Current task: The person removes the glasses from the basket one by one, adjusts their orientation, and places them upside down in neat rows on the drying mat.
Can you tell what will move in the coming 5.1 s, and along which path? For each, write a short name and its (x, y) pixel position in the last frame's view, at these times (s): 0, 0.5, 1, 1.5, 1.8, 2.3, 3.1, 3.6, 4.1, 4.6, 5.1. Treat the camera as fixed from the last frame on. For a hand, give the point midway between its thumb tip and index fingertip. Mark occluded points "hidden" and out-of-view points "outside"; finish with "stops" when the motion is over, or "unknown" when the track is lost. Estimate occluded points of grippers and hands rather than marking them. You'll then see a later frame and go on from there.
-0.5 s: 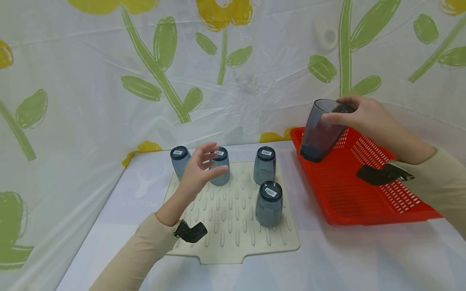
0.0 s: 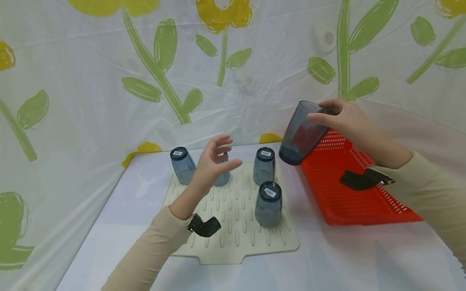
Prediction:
translucent blue drinking glass: (304, 133) (288, 138) (282, 141) (281, 138) (278, 139) (273, 140) (264, 151) (255, 157) (245, 165) (234, 169) (223, 174)
left hand: (234, 147) (247, 149) (261, 151) (264, 151) (261, 151) (253, 149) (242, 148) (234, 147) (231, 149) (227, 155) (218, 160)
right hand: (313, 110) (300, 118) (294, 125) (295, 121) (296, 119) (291, 123) (281, 145) (272, 166) (262, 173) (256, 180) (263, 174)

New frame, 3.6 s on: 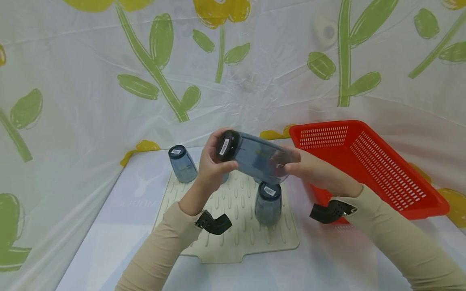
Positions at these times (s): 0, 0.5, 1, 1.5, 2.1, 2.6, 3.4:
translucent blue drinking glass: (253, 156) (243, 164) (232, 169) (221, 174) (214, 182) (214, 193) (217, 200)
left hand: (232, 146) (229, 149) (225, 154) (216, 160) (211, 169) (214, 180) (217, 187)
right hand: (272, 165) (261, 172) (255, 179) (262, 173) (278, 173) (287, 178) (295, 187)

